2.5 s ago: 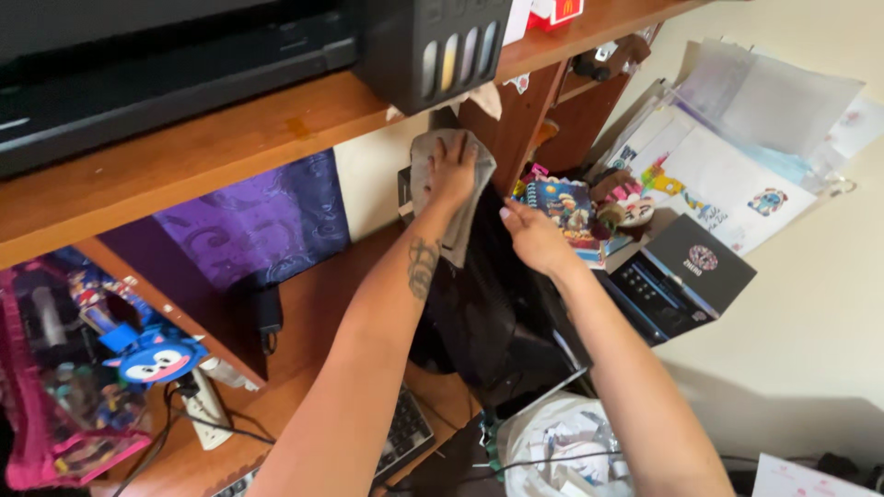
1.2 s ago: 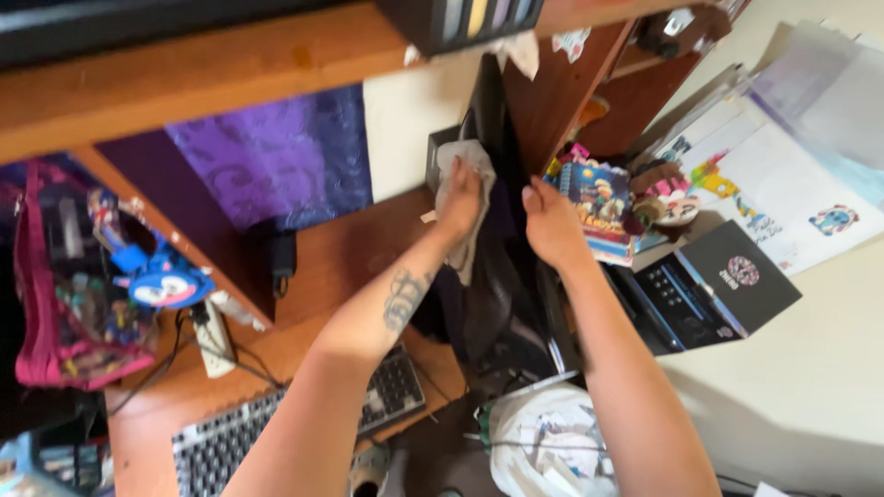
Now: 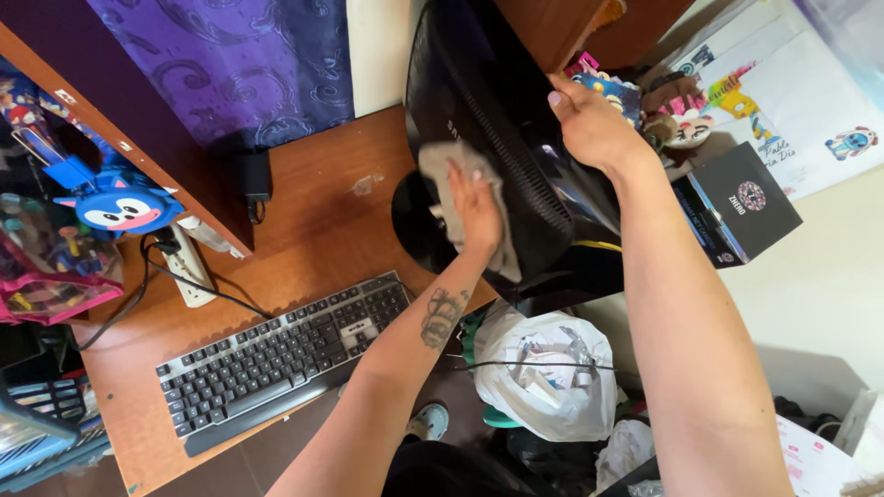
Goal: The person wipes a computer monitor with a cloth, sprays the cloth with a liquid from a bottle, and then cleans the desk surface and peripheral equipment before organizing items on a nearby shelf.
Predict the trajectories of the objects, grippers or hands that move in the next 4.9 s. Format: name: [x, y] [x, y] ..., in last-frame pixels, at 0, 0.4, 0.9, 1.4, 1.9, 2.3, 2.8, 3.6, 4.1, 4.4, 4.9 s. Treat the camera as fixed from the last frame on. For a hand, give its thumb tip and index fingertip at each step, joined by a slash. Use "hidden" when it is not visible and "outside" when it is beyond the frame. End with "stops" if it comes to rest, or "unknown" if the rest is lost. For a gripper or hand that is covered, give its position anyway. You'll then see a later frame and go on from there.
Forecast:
gray cleaning cloth: [461, 200] [450, 154] [425, 132] [414, 156] [466, 253] [464, 267] [493, 303] [452, 279] [356, 253] [268, 249] [241, 213]
black Samsung monitor: [504, 152] [513, 140] [497, 141] [494, 132] [496, 143] [498, 147] [520, 175] [487, 181] [412, 156] [357, 135] [364, 129]
left hand: [481, 173]/[457, 153] [462, 127]/[439, 110] [427, 89]/[426, 75] [407, 124]/[431, 132] [473, 224]/[471, 224] [492, 262]/[487, 244] [469, 264]/[484, 276] [457, 273]/[469, 271] [367, 276]/[380, 255] [288, 286]/[303, 258] [283, 234]/[238, 200]
right hand: [554, 95]/[552, 77] [557, 89]/[554, 74] [525, 65]/[534, 43] [530, 61]/[541, 39] [526, 67]/[537, 40] [529, 69]/[537, 39] [610, 159]/[595, 164] [528, 244]/[558, 198] [367, 252]/[409, 202] [249, 232]/[303, 179] [313, 193]/[353, 142]

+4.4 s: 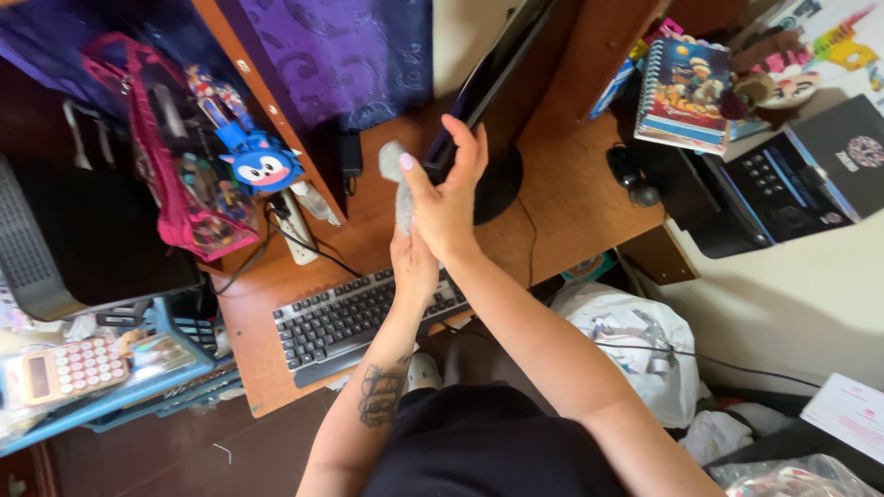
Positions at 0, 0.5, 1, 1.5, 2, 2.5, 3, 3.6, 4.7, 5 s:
gray cleaning cloth: [401, 186] [378, 160] [347, 140] [335, 127] [317, 120] [321, 118] [365, 41] [433, 24] outside outside
black Samsung monitor: [497, 83] [495, 90] [507, 81] [494, 71] [483, 75] [481, 49] stops
left hand: [416, 216]/[424, 198] [408, 179]/[377, 149] [368, 133]/[348, 120] [353, 119]/[333, 98] [330, 107]/[309, 87] [332, 120]/[307, 106] [324, 31]/outside [367, 71]/[326, 31] [449, 75]/[403, 11] [548, 58]/outside
right hand: [405, 160]/[447, 121] [444, 139]/[477, 100] [530, 161]/[509, 181] [517, 135]/[482, 140] [504, 141]/[468, 148] [427, 147]/[418, 140] [393, 4]/outside [368, 62]/[350, 12] [527, 6]/outside outside

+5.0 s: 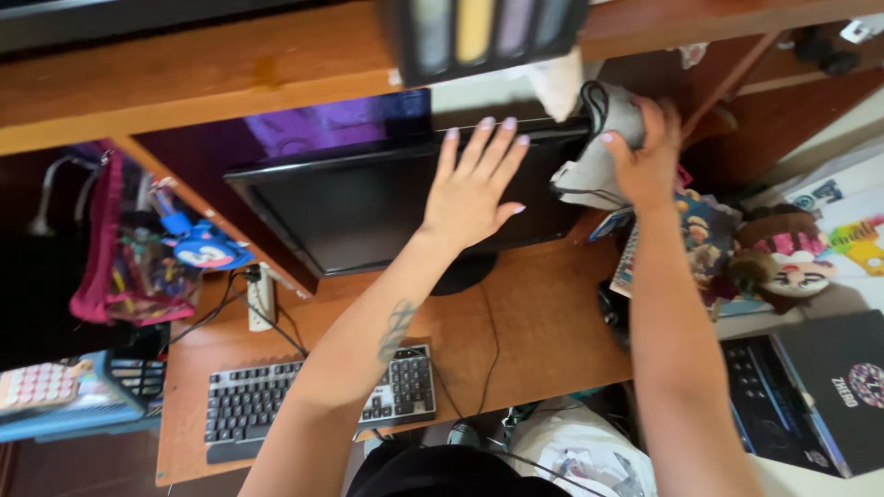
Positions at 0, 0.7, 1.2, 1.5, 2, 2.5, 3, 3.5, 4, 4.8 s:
gray cleaning cloth: [602, 152] [598, 188] [583, 211] [557, 240] [526, 251] [532, 252] [442, 269] [355, 290] [334, 299] [421, 283]
left hand: [520, 212]/[523, 137] [548, 204]/[566, 128] [555, 202]/[568, 125] [558, 197]/[574, 123] [557, 195]/[571, 121] [458, 183]/[444, 120] [384, 201]/[362, 132] [300, 193]/[259, 142] [296, 202]/[254, 142] [378, 348]/[375, 323]
right hand: [602, 136]/[639, 98] [621, 160]/[653, 149] [598, 190]/[625, 177] [571, 223]/[587, 205] [514, 224]/[524, 214] [551, 233]/[559, 224] [461, 247]/[472, 243] [372, 263]/[382, 255] [335, 268]/[326, 267] [394, 285]/[399, 263]

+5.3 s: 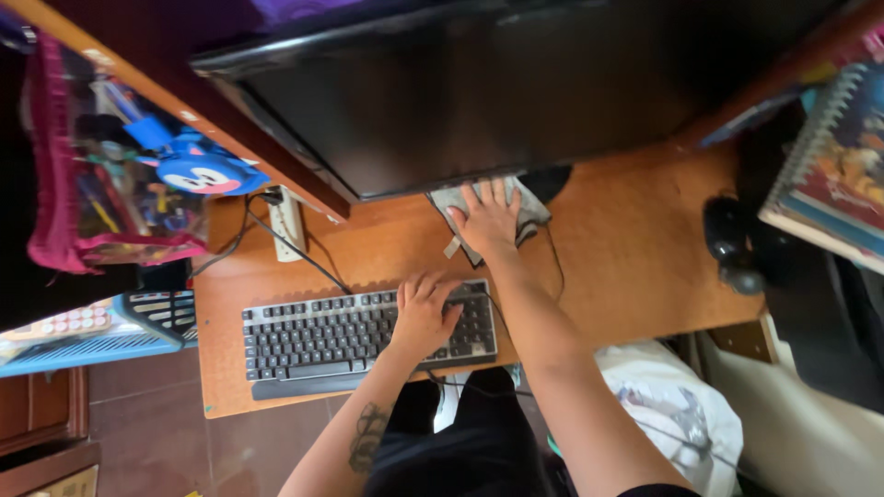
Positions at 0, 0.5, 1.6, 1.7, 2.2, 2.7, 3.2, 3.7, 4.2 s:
gray cleaning cloth: [489, 214] [549, 256] [597, 201] [618, 194] [679, 169] [696, 251] [725, 358] [753, 334] [737, 345]
left hand: [458, 310]/[456, 284] [515, 306]/[520, 279] [571, 235]/[576, 236] [581, 234]/[586, 234] [626, 233]/[637, 225] [662, 235]/[672, 211] [711, 267]/[722, 227] [741, 265]/[741, 251] [752, 297]/[749, 265]
right hand: [451, 210]/[465, 180] [560, 258]/[560, 247] [554, 199]/[552, 175] [573, 179]/[581, 154] [650, 131]/[683, 114] [661, 234]/[692, 221] [736, 350]/[740, 335] [773, 341]/[788, 323] [762, 346]/[778, 325]

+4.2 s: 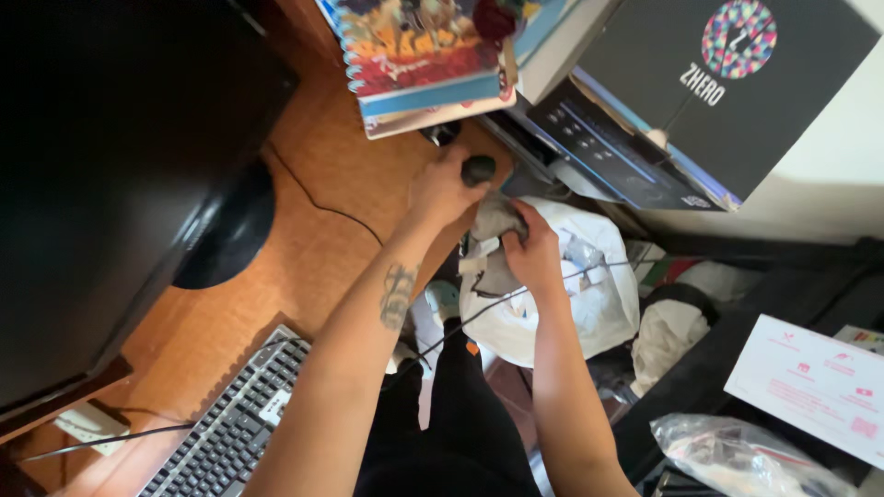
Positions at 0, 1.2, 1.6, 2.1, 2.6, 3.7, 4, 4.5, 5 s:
gray cleaning cloth: [495, 246] [264, 382] outside outside outside outside [177, 201] [328, 315] [356, 337]
black and silver keyboard: [235, 428] [235, 428] [235, 428] [235, 428] [235, 428] [235, 428] [235, 428] [235, 428] [240, 404]
small dark round figurine: [477, 170] outside hidden hidden hidden hidden hidden hidden hidden
left hand: [485, 186]/[467, 158] outside unknown
right hand: [512, 231]/[513, 200] [271, 328]/[210, 251] unknown

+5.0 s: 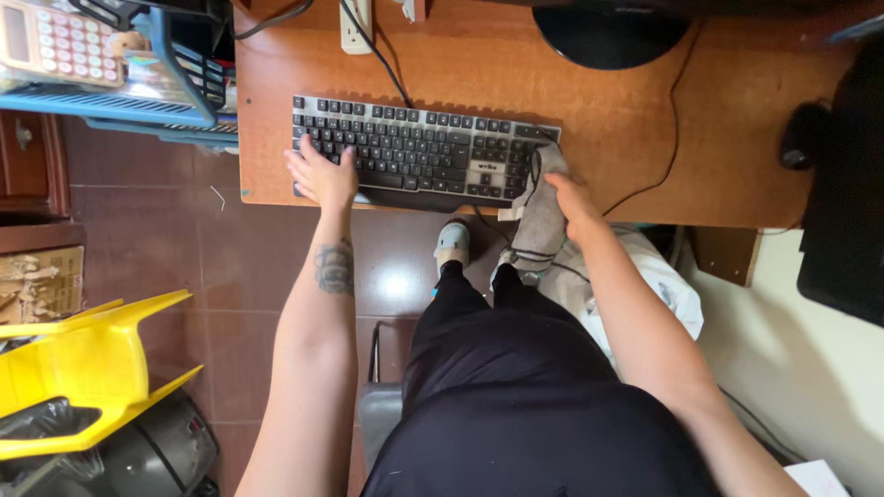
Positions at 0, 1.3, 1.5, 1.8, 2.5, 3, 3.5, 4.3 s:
gray cleaning cloth: [539, 214] [688, 179] [699, 172] [708, 178] [729, 238] [763, 233] [803, 206] [804, 230]
black and silver keyboard: [423, 155] [600, 136] [605, 129] [611, 125] [607, 100] stops
black wired mouse: [804, 135] [804, 135] [804, 135] [804, 135] [804, 135] [804, 135] [804, 135] outside
left hand: [352, 153]/[305, 138] [509, 141]/[469, 117] [518, 138]/[480, 117] [528, 146]/[496, 115] [701, 210]/[713, 176] [738, 201]/[735, 174] [809, 140]/[815, 116] [812, 162]/[843, 87]
right hand: [550, 176]/[549, 177] [729, 143]/[715, 149] [737, 139]/[721, 146] [746, 148]/[724, 147] [751, 224]/[761, 209] [792, 230]/[794, 210] [832, 207]/[842, 195] [842, 231]/[832, 222]

